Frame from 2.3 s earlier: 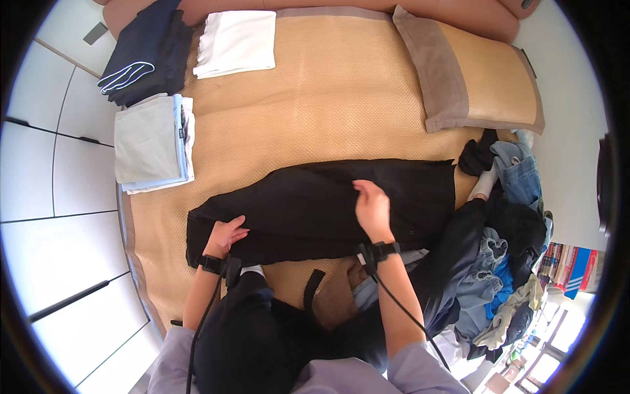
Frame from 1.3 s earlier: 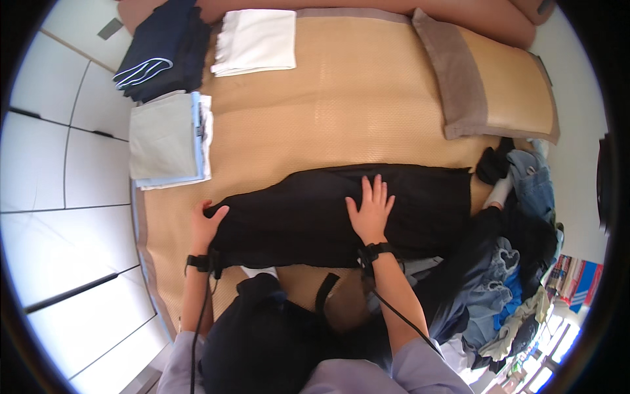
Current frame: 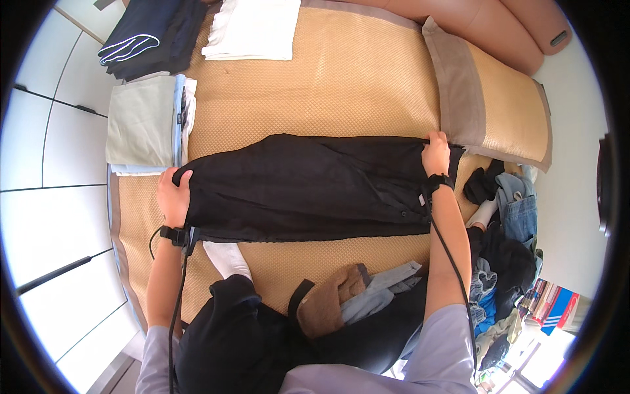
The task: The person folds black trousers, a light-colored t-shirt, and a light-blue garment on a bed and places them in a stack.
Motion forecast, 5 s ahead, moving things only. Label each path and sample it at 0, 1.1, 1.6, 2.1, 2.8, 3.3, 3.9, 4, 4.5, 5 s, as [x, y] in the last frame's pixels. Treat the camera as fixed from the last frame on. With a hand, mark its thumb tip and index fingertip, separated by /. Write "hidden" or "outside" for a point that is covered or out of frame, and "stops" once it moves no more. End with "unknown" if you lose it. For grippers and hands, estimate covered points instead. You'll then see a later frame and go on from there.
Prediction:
black trousers: [313, 189] [311, 189] [310, 187] [314, 186] [333, 192] [364, 190] [367, 195] [367, 195] [363, 193] [360, 191]
left hand: [187, 172]/[177, 171] [189, 223]/[173, 221] [189, 221]/[172, 221] [178, 214]/[169, 218] [193, 196]/[200, 187] [376, 218]/[361, 212] [283, 170]/[280, 146] [275, 162]/[270, 142] [273, 157]/[261, 147] [277, 157]/[258, 149]
right hand: [429, 144]/[428, 139] [338, 219]/[357, 202] [291, 234]/[297, 210] [267, 242]/[265, 219] [265, 240]/[265, 218] [266, 255]/[270, 250] [268, 252]/[274, 252] [269, 252]/[274, 252] [256, 262]/[256, 246] [276, 232]/[278, 207]

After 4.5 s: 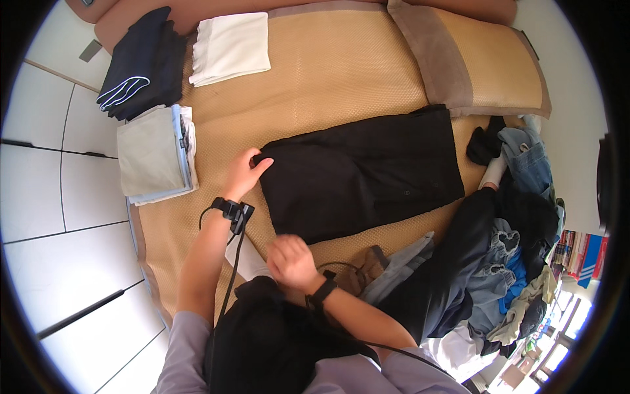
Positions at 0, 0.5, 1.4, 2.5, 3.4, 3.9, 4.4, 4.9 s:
black trousers: [362, 177] [359, 176] [357, 175] [357, 175] [357, 175] [357, 175] [358, 176] [327, 177]
right hand: [272, 262]/[269, 246] [288, 231]/[285, 207] [285, 257]/[290, 251] [269, 276]/[270, 274] [283, 233]/[287, 211] [283, 234]/[284, 206] [292, 247]/[284, 224] [248, 238]/[245, 224]

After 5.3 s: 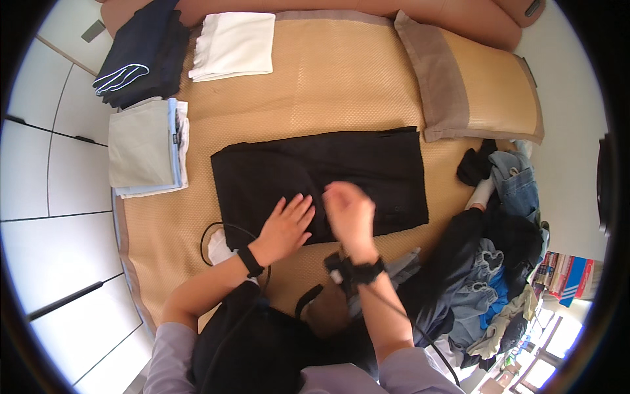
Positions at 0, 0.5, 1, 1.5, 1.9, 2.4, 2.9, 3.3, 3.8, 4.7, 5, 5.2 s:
black trousers: [321, 183] [325, 189] [329, 186] [276, 181] [283, 185] [277, 193] [277, 193] [278, 193] [273, 195] [277, 196] stops
right hand: [334, 194]/[333, 188] [410, 186]/[433, 186] [418, 185]/[417, 177] [252, 203]/[261, 185] [240, 213]/[249, 206] [289, 218]/[288, 212] [280, 257]/[271, 244] [276, 254]/[272, 248] [269, 255]/[268, 251] [296, 198]/[305, 171] stops

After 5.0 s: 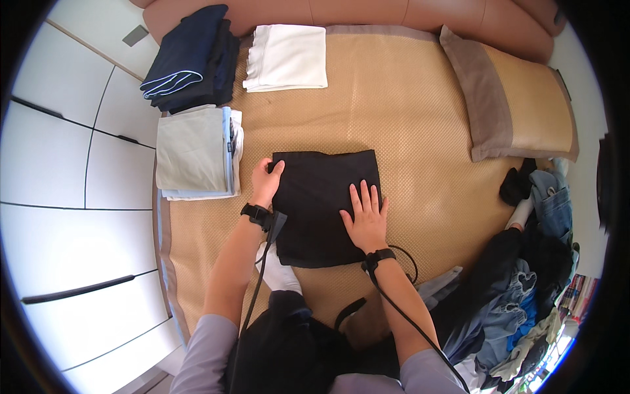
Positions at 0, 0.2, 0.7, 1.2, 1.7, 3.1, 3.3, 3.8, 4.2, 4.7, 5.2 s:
left hand: [281, 162]/[273, 165] [277, 162]/[272, 161] [283, 159]/[278, 162] [266, 163]/[261, 167] [289, 203]/[274, 199] [281, 195]/[277, 193] [282, 195]/[278, 192] [284, 196]/[278, 194] [285, 200]/[278, 194] [284, 202]/[276, 202] [290, 220]/[279, 215]
right hand: [344, 212]/[354, 186] [345, 213]/[352, 186] [348, 169]/[350, 152] [375, 161]/[383, 161] [369, 169]/[378, 174] [369, 218]/[375, 230] [372, 226]/[374, 237] [374, 223]/[378, 234] [365, 207]/[378, 219] [372, 183]/[382, 200] [365, 220]/[375, 204]

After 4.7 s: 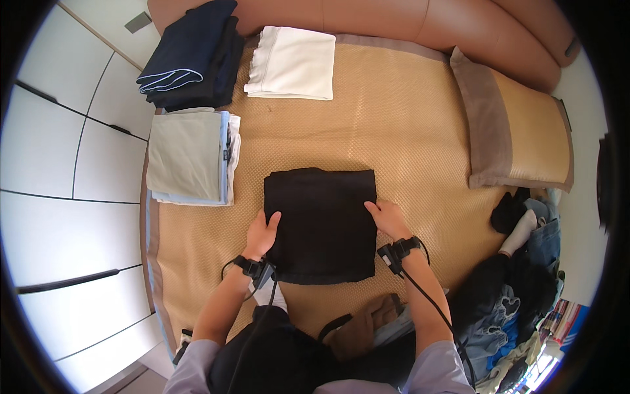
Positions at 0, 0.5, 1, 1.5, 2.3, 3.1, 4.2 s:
black trousers: [320, 226] [323, 230] [310, 149] [296, 58] stops
long black garment: hidden hidden hidden hidden hidden [482, 386] [462, 388]
left hand: [277, 213]/[269, 212] [282, 233]/[271, 225] [258, 162]/[254, 152] [252, 57]/[242, 59] [249, 98]/[234, 91] [522, 313]/[524, 306] [495, 370]/[503, 347]
right hand: [367, 201]/[376, 218] [358, 238]/[369, 222] [359, 172]/[366, 150] [337, 56]/[349, 56] [397, 204]/[401, 191] [470, 387]/[466, 389] outside

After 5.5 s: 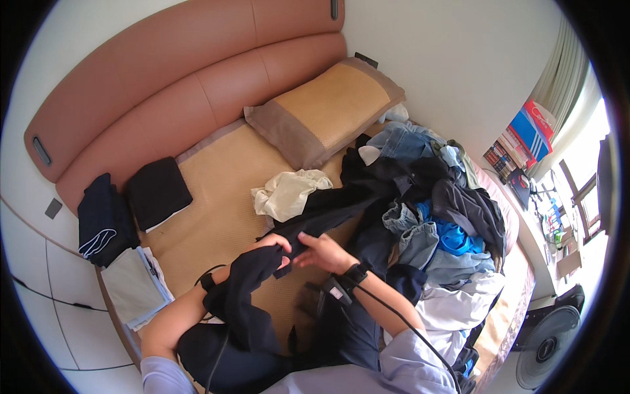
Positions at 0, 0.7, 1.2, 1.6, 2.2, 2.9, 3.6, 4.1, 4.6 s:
cream t-shirt: [289, 193] [289, 193] [289, 193] [297, 196] [208, 254] [214, 266] [219, 275] [230, 265] [238, 264]
long black garment: [266, 258] [469, 195] [422, 178] stops
left hand: [277, 263]/[280, 245] [272, 243]/[276, 223] [248, 245]/[253, 239] [234, 273]/[237, 272] unknown
right hand: [302, 228]/[294, 236] [448, 252]/[448, 252] [304, 215]/[308, 200] [304, 214]/[303, 202] [224, 307]/[221, 304] [258, 258]/[267, 260] [245, 290]/[252, 291] [316, 220]/[313, 219] [324, 237]/[328, 235]

